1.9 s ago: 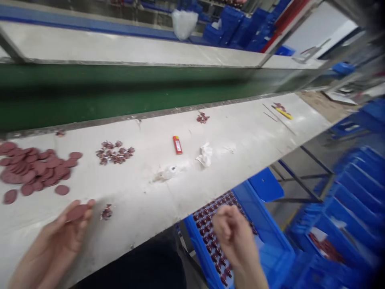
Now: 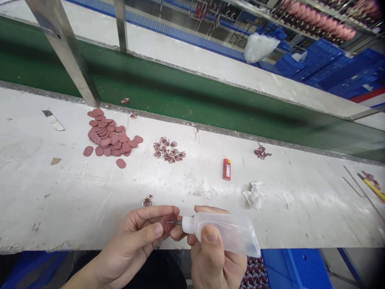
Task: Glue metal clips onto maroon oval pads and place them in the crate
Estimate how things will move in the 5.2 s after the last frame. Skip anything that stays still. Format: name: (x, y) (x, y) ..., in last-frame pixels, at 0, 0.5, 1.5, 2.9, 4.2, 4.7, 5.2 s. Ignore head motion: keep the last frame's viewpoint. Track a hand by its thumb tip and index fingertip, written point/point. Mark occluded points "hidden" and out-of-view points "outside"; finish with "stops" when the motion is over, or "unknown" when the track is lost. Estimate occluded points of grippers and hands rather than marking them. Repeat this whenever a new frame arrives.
clear plastic glue bottle: (223, 232) (224, 235) (228, 239) (222, 191) stops
maroon oval pad: (169, 222) (169, 224) (170, 225) (124, 196) (161, 229) stops
maroon and silver metal clip: (125, 100) (125, 100) (125, 100) (171, 102) (179, 231) (177, 229) (177, 227)
left hand: (165, 222)/(175, 209) (164, 224)/(176, 211) (166, 224)/(175, 212) (121, 192)/(128, 185) (159, 231)/(160, 216) (162, 231)/(159, 239) (162, 231)/(160, 236)
right hand: (202, 223)/(198, 213) (206, 225)/(198, 215) (209, 229)/(196, 227) (178, 102)/(172, 104) (167, 237)/(174, 219) (166, 241)/(173, 223) (171, 231)/(174, 222)

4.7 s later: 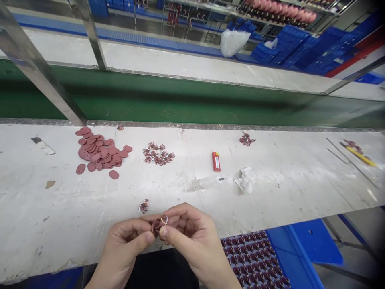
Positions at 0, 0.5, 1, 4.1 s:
left hand: (155, 230)/(153, 237) (155, 229)/(154, 234) (154, 231)/(154, 237) (151, 226)/(147, 210)
right hand: (156, 236)/(162, 220) (159, 227)/(163, 218) (161, 229)/(166, 220) (232, 180)/(205, 178)

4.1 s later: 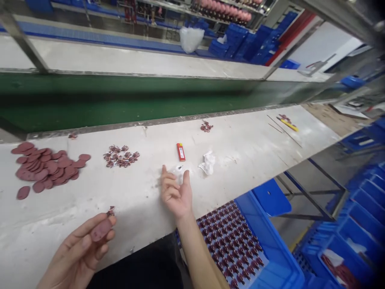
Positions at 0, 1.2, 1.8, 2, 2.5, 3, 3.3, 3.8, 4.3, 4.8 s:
clear plastic glue bottle: (175, 173) (152, 217) (157, 220) (161, 220) (153, 221) (159, 215) (170, 178) (173, 178) stops
maroon oval pad: (101, 230) (112, 230) (108, 231) (108, 230) (112, 232) (111, 232) (93, 225) (67, 224) (63, 227) (89, 227)
maroon and silver metal clip: (111, 211) (111, 211) (111, 211) (111, 211) (111, 211) (111, 211) (111, 211) (111, 211) (114, 209) (96, 223)
left hand: (100, 231)/(104, 216) (103, 230)/(119, 216) (99, 233)/(115, 217) (99, 231)/(116, 215) (102, 232)/(118, 217) (102, 231)/(117, 217) (86, 224)/(97, 212) (57, 223)/(70, 213) (53, 227)/(69, 214) (83, 228)/(90, 215)
right hand: (187, 165)/(166, 169) (144, 215)/(142, 206) (148, 220)/(146, 208) (150, 223)/(149, 210) (145, 221)/(142, 211) (154, 212)/(147, 207) (174, 176)/(172, 172) (106, 216)/(114, 218) (105, 209)/(108, 204) (81, 230)/(82, 222)

